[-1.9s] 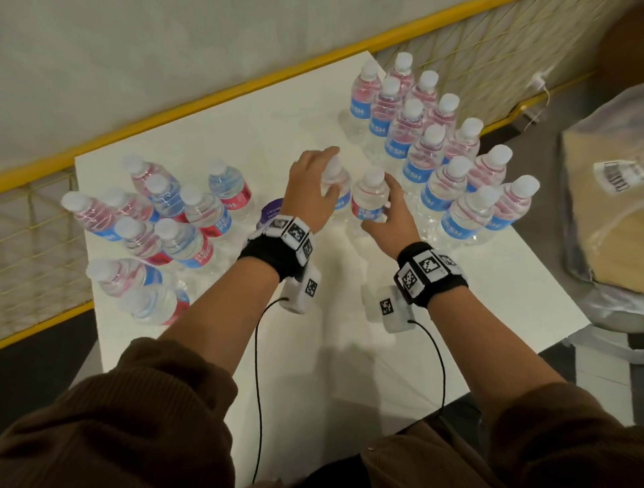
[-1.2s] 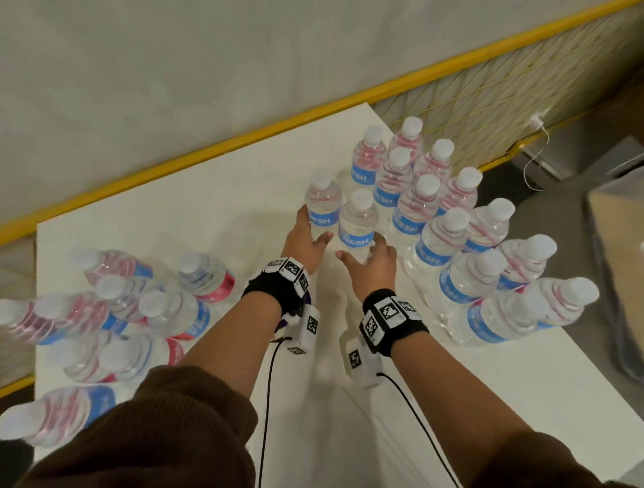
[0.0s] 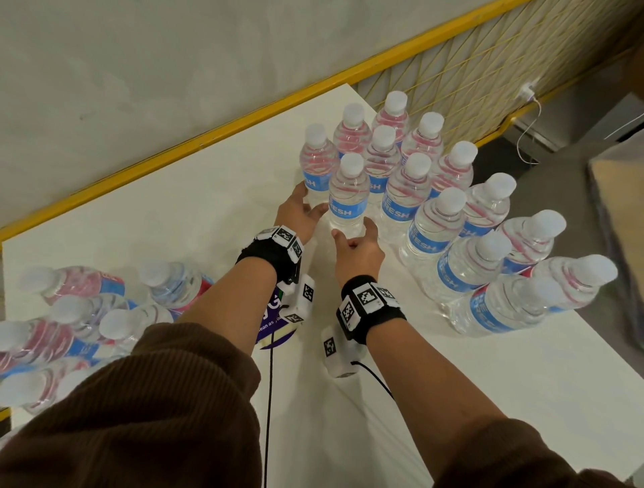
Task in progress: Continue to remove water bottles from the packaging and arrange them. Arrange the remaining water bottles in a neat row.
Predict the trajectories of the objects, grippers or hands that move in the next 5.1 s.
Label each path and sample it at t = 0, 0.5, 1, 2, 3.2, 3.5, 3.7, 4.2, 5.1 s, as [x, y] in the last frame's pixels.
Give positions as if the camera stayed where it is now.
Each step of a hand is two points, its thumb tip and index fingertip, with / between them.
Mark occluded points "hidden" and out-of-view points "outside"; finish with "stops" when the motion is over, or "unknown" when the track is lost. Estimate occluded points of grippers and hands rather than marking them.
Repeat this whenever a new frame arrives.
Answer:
water bottle with blue and pink label: outside outside outside outside [332, 341] [337, 316] [331, 300] [340, 274] [365, 229]
water bottle with blue and pink label: [91, 378] [91, 378] [91, 378] [91, 378] [379, 383] [379, 360] [380, 320] [386, 290] [400, 259]
left hand: [325, 203]/[311, 184] [324, 209]/[313, 183] [312, 254]/[314, 227] outside/[70, 485] [346, 349]/[325, 296] [350, 341]/[327, 298] [353, 330]/[315, 304] [355, 311]/[325, 282] [366, 265]/[351, 244]
right hand: [339, 229]/[366, 215] [341, 226]/[369, 214] [316, 287]/[329, 268] [87, 442]/[53, 371] [401, 398]/[375, 329] [349, 401]/[402, 339] [383, 359]/[407, 317] [371, 321]/[403, 291] [384, 288]/[416, 280]

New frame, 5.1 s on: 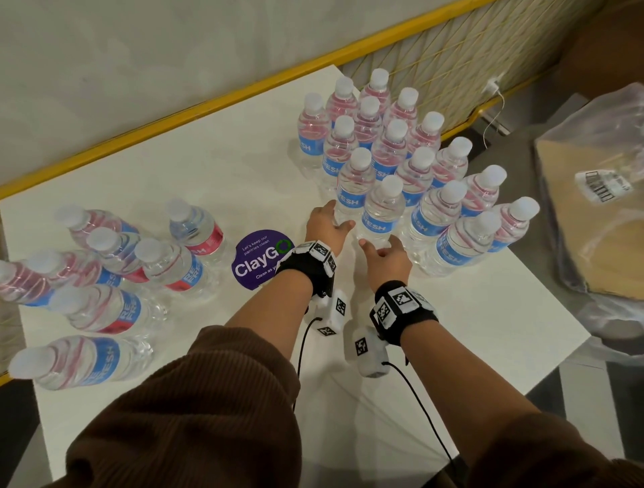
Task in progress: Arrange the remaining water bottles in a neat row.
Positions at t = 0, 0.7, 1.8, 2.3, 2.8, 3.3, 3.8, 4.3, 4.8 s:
water bottle with blue and pink label: [86, 361] [86, 361] [79, 371] [193, 380] [353, 271] [368, 246] [397, 237] [398, 236] [406, 235]
water bottle with blue and pink label: [104, 308] [104, 308] [125, 299] [248, 317] [393, 285] [398, 273] [424, 266] [427, 264] [432, 266]
left hand: [353, 220]/[339, 204] [350, 216]/[333, 201] [81, 344]/[75, 332] [215, 355]/[212, 331] [368, 265]/[349, 234] [366, 274]/[348, 249] [386, 264]/[368, 248] [388, 263]/[370, 246] [394, 259]/[375, 246]
right hand: [368, 237]/[394, 233] [365, 234]/[389, 236] [73, 333]/[80, 295] [230, 336]/[241, 311] [383, 294]/[409, 261] [387, 299]/[410, 272] [404, 285]/[436, 275] [408, 284]/[436, 276] [412, 286]/[437, 280]

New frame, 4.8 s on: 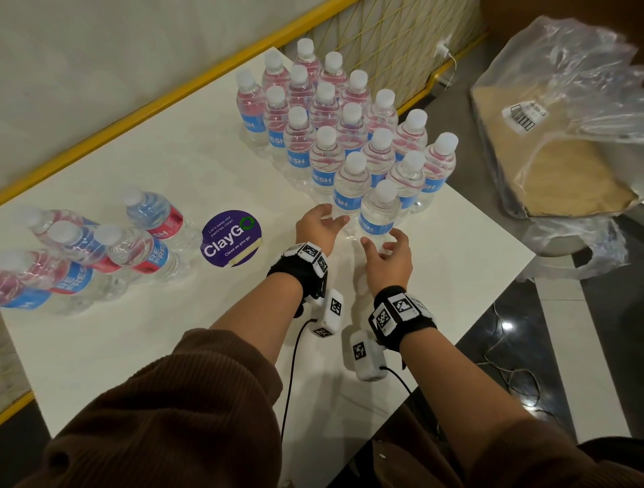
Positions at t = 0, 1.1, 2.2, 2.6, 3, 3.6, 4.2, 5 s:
water bottle with blue and pink label: [137, 250] [137, 250] [256, 239] [263, 238] [267, 234] [271, 222] [234, 160] [235, 134]
water bottle with blue and pink label: [155, 215] [155, 215] [295, 239] [301, 232] [302, 228] [305, 225] [268, 174] [245, 158]
left hand: [347, 215]/[330, 207] [91, 274]/[85, 257] [265, 224]/[246, 207] [282, 249]/[261, 228] [278, 267]/[250, 224] [282, 254]/[256, 223] [252, 188]/[231, 175] [240, 170]/[231, 155]
right hand: [366, 236]/[390, 228] [156, 251]/[152, 247] [297, 227]/[279, 205] [291, 252]/[301, 206] [290, 260]/[311, 215] [307, 252]/[322, 231] [271, 202]/[286, 183] [238, 182]/[266, 166]

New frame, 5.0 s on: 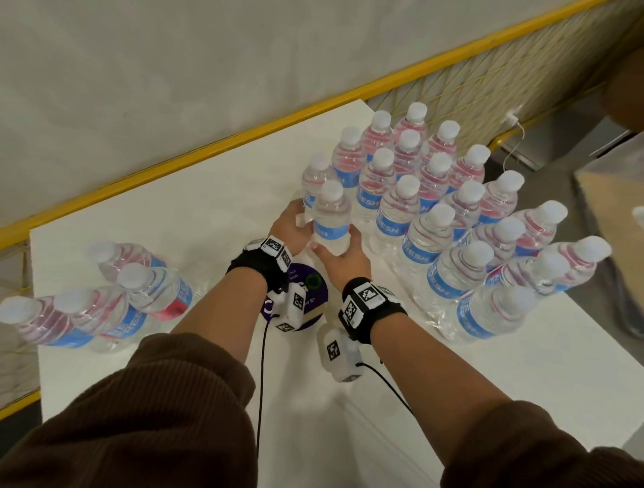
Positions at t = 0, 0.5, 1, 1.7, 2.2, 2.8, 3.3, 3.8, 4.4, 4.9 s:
water bottle with blue and pink label: [318, 184] [331, 185] [323, 187] [317, 182] stops
water bottle with blue and pink label: [331, 215] [341, 223] [352, 223] [344, 208] [343, 204] stops
water bottle with blue and pink label: [106, 312] [106, 312] [106, 312] [106, 312] [106, 312] [106, 312] [122, 332] [139, 353] [307, 391] [342, 358]
water bottle with blue and pink label: [161, 293] [161, 293] [161, 293] [161, 293] [161, 293] [161, 293] [152, 294] [179, 363] [347, 409] [392, 369]
left hand: [316, 222]/[307, 204] [324, 218]/[295, 188] [327, 214]/[307, 189] [317, 209]/[303, 192] [319, 208]/[306, 191] [297, 213]/[290, 196] [94, 305]/[96, 271] [119, 336]/[113, 307] [315, 385]/[307, 343] [358, 407]/[332, 345]
right hand: [317, 239]/[346, 224] [331, 246]/[361, 231] [341, 247]/[371, 231] [340, 239]/[361, 234] [344, 235]/[363, 229] [303, 258]/[317, 257] [121, 323]/[137, 282] [148, 377]/[168, 337] [359, 418]/[349, 371] [374, 428]/[412, 364]

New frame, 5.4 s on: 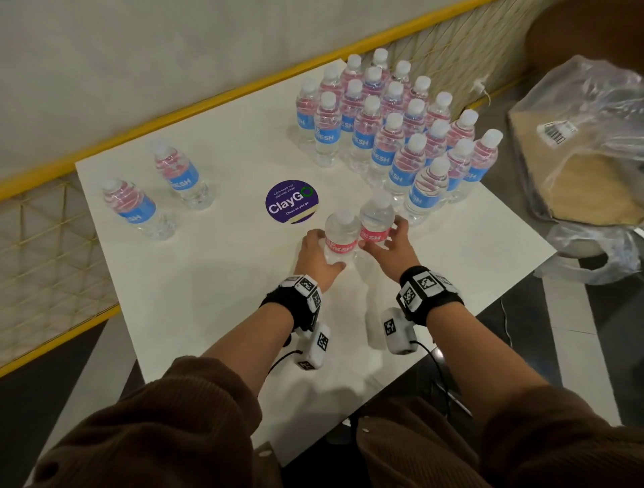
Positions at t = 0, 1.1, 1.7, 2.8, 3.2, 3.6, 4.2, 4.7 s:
water bottle with blue and pink label: [342, 234] [337, 195] [336, 173] [342, 142] stops
water bottle with blue and pink label: [376, 222] [381, 209] [370, 189] [363, 159] stops
water bottle with blue and pink label: [131, 203] [131, 203] [131, 203] [131, 203] [131, 203] [131, 203] [135, 201] [274, 216]
water bottle with blue and pink label: [178, 171] [178, 171] [178, 171] [178, 171] [178, 171] [178, 171] [171, 179] [300, 230]
left hand: [343, 265]/[323, 235] [340, 219]/[324, 194] [339, 196]/[327, 178] [337, 169]/[324, 169] [330, 178]/[317, 167] [192, 170]/[188, 154] [136, 188]/[120, 177] [281, 211]/[274, 192]
right hand: [357, 242]/[384, 216] [380, 236]/[395, 222] [352, 208]/[379, 197] [361, 186]/[376, 187] [356, 198]/[367, 198] [231, 198]/[231, 194] [149, 172]/[159, 154] [297, 218]/[301, 200]

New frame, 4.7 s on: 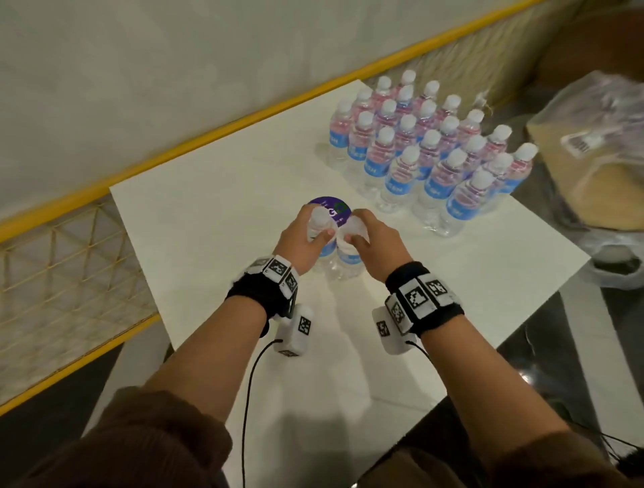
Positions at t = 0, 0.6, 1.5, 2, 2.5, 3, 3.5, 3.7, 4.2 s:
water bottle with blue and pink label: [323, 233] [430, 208] [417, 202] [417, 201] [420, 198] [424, 193] [454, 177] stops
water bottle with blue and pink label: [349, 247] [454, 224] [442, 222] [441, 220] [443, 219] [443, 217] [453, 213] stops
left hand: [332, 228]/[321, 210] [442, 211]/[420, 188] [411, 231]/[391, 216] [411, 232]/[390, 216] [415, 231]/[392, 213] [416, 226]/[394, 214] [425, 194]/[423, 173] [468, 198]/[469, 175] [464, 204]/[467, 185]
right hand: [350, 235]/[351, 217] [446, 233]/[463, 210] [432, 247]/[448, 240] [428, 242]/[446, 240] [428, 244]/[446, 240] [428, 241]/[446, 238] [467, 223]/[483, 211] [491, 175]/[507, 155] [478, 172]/[471, 168]

